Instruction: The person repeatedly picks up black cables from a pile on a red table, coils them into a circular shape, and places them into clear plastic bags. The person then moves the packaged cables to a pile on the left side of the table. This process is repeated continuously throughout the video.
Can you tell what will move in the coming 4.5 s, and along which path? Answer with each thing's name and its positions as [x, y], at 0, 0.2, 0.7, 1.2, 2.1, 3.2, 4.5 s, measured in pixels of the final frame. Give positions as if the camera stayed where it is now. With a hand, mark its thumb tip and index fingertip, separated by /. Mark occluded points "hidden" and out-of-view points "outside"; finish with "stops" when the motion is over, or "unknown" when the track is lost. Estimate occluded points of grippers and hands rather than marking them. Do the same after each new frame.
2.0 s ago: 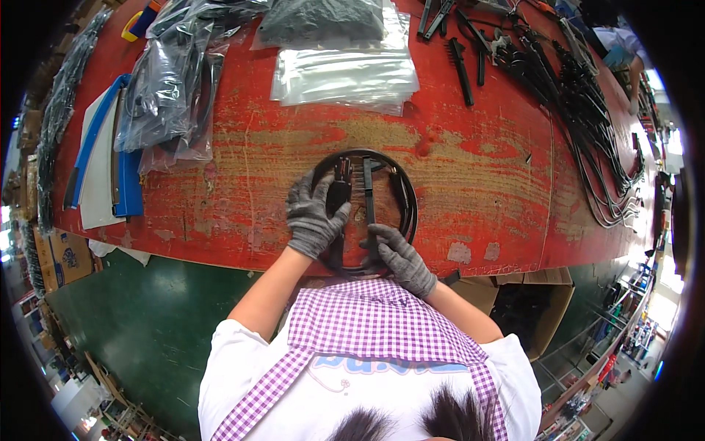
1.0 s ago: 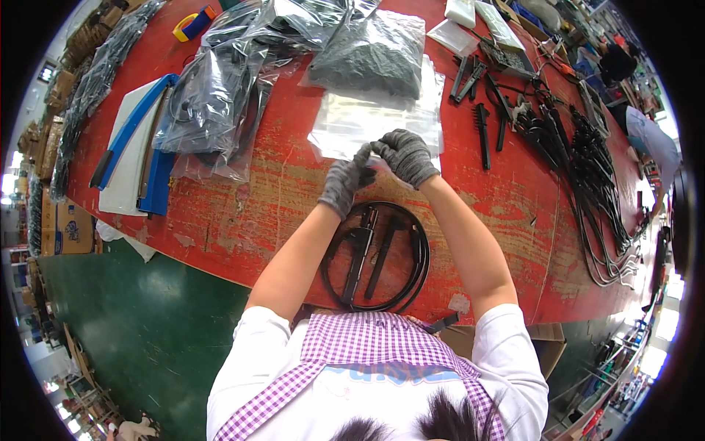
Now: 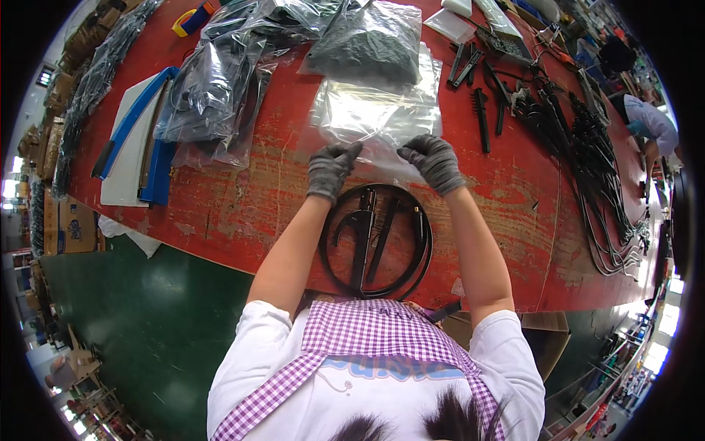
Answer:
black cable with electrode holder: [374, 241] [374, 241] [374, 241] [374, 241] [406, 207] [320, 6] [320, 6]
clear plastic bag: [374, 135] [368, 137] [371, 137] [386, 141] [401, 207] [317, 8] [317, 8]
clear plastic bag: hidden hidden hidden hidden [333, 278] [336, 181] [382, 139]
left hand: [359, 146]/[353, 160] [340, 157]/[326, 148] [330, 143]/[330, 138] [344, 139]/[366, 120] [267, 205]/[286, 191] [319, 121]/[317, 118] [351, 111]/[355, 103]
right hand: [402, 148]/[407, 144] [403, 139]/[406, 136] [408, 164]/[403, 154] [436, 182]/[434, 162] [538, 237]/[534, 203] [379, 161]/[389, 157] [526, 151]/[539, 141]

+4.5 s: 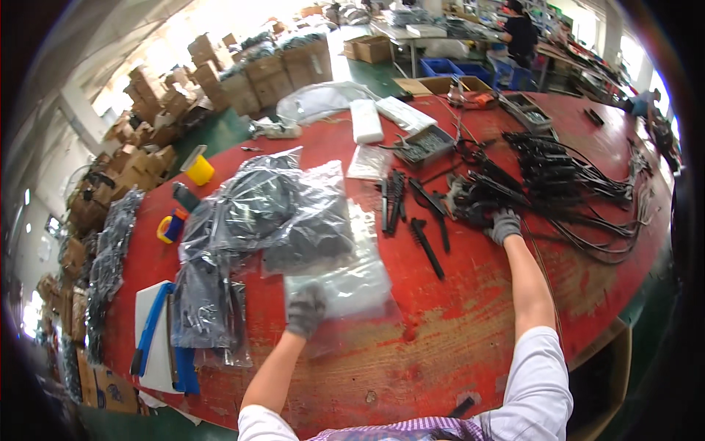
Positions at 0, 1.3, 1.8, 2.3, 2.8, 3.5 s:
black cable with electrode holder: [504, 218] [370, 411] [254, 361] [328, 395] [373, 381] [377, 386]
clear plastic bag: [347, 314] [328, 348] stops
left hand: [316, 297]/[317, 288] [309, 369]/[304, 362] [182, 357]/[179, 366] [282, 357]/[293, 382] [402, 426]/[388, 421] [379, 384]/[360, 359]
right hand: [486, 233]/[495, 212] [404, 412]/[418, 400] [483, 329]/[494, 328] [362, 351]/[373, 338] [401, 351]/[408, 349] [392, 360]/[380, 347]

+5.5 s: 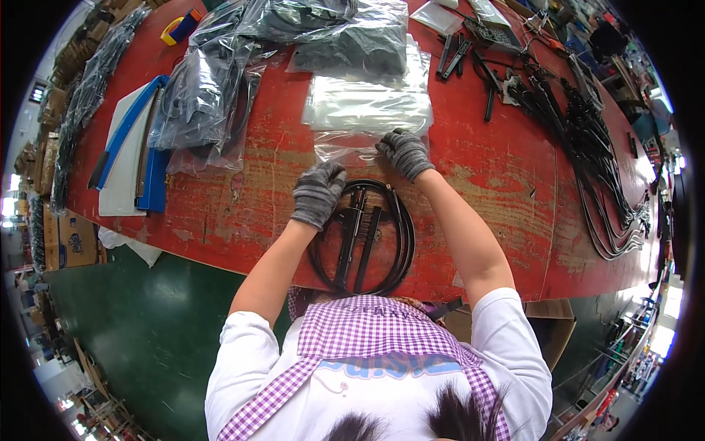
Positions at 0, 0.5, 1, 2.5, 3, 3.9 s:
black cable with electrode holder: [361, 239] [361, 239] [361, 239] [180, 99] [206, 90] [206, 90]
clear plastic bag: [363, 135] [364, 121] [368, 133] [189, 83] [209, 82] [209, 82]
left hand: [346, 176]/[339, 173] [350, 144]/[348, 137] [320, 151]/[328, 130] [127, 103]/[130, 93] outside [486, 354]/[482, 329]
right hand: [379, 147]/[384, 143] [369, 136]/[378, 134] [413, 155]/[411, 141] [246, 81]/[240, 73] [390, 209]/[383, 201] [536, 124]/[549, 115]

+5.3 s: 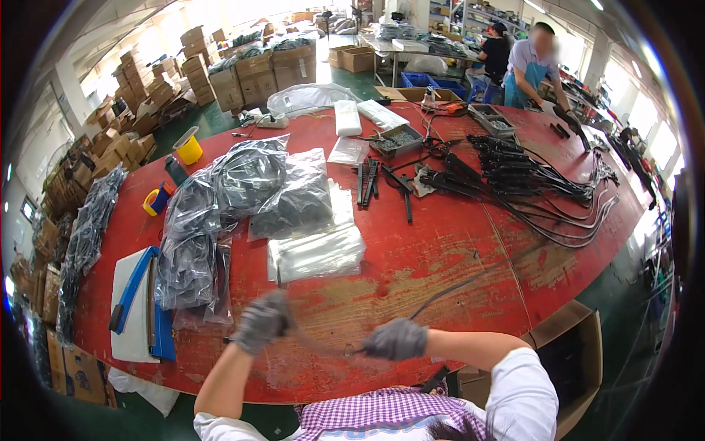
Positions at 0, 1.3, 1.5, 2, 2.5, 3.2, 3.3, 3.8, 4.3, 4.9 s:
black cable with electrode holder: [342, 351] [364, 303] [351, 323] [355, 330] [350, 338] [345, 350] stops
black wire brush hammer: [408, 203] [408, 203] [408, 203] [408, 203] [408, 203] [400, 189] [394, 207] [356, 347] [350, 354] [350, 354]
left hand: [267, 298]/[275, 308] [372, 334]/[365, 333] [373, 367]/[363, 364] [329, 325]/[310, 307] [319, 338]/[316, 321] [319, 349]/[314, 337] [317, 350]/[312, 338] [316, 348]/[312, 336] [314, 345]/[309, 334] [299, 328]/[298, 321]
right hand: [371, 347]/[377, 342] [399, 261]/[365, 270] [378, 301]/[381, 290] [378, 312]/[374, 297] [375, 317]/[367, 302] [405, 193]/[406, 196] [407, 212]/[407, 216] [363, 377]/[365, 349] [333, 264]/[333, 260] [322, 255]/[326, 248]

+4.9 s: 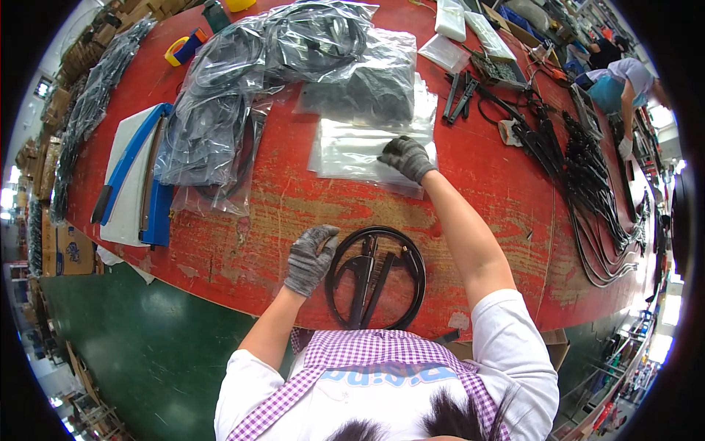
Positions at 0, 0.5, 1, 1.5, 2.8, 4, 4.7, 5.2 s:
black cable with electrode holder: [374, 280] [374, 280] [374, 280] [374, 280] [374, 280] [358, 281] [359, 283] [239, 43]
black wire brush hammer: [379, 287] [379, 287] [379, 287] [379, 287] [379, 287] [379, 287] [373, 308] hidden
clear plastic bag: [372, 151] [375, 151] [380, 159] [378, 159] [360, 151] [358, 246] [357, 234] [242, 55]
left hand: [333, 242]/[334, 232] [342, 237]/[344, 230] [384, 183]/[386, 175] [367, 200]/[372, 190] [319, 191]/[327, 169] [306, 310]/[303, 307] [198, 237]/[207, 215] [176, 118]/[172, 114]
right hand: [383, 157]/[389, 150] [380, 135]/[388, 142] [392, 156]/[402, 160] [391, 163]/[400, 168] [414, 186]/[417, 175] [395, 325]/[387, 309] [511, 241]/[489, 220] [314, 120]/[312, 113]

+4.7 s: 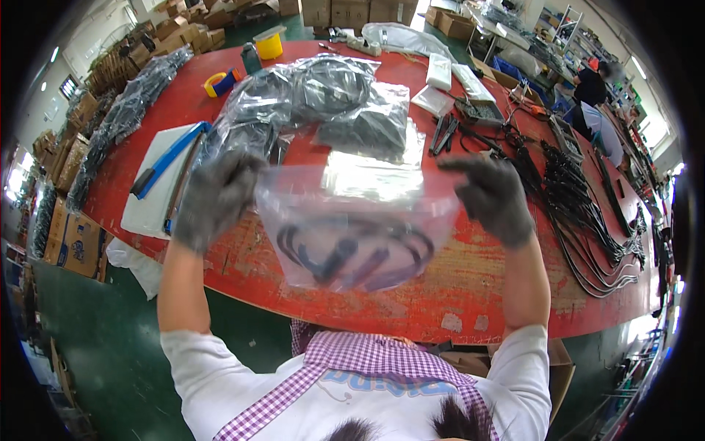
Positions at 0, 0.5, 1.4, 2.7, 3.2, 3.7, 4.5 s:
black cable with electrode holder: [355, 250] [271, 82] [270, 88] stops
black cable with electrode holder: hidden hidden [534, 193] [424, 218] [376, 245] [363, 260] [392, 259]
clear plastic bag: [355, 226] [271, 93] stops
left hand: [245, 178]/[255, 166] [223, 125]/[219, 123] [394, 288]/[403, 283] [284, 172]/[283, 178] [346, 219]/[351, 225] [351, 219]/[347, 210] [395, 316]/[382, 303]
right hand: [459, 184]/[438, 170] [325, 138]/[324, 135] [516, 202]/[527, 195] [495, 269]/[498, 273] [403, 244]/[419, 243] [406, 265]/[418, 256] [423, 244]/[424, 242]

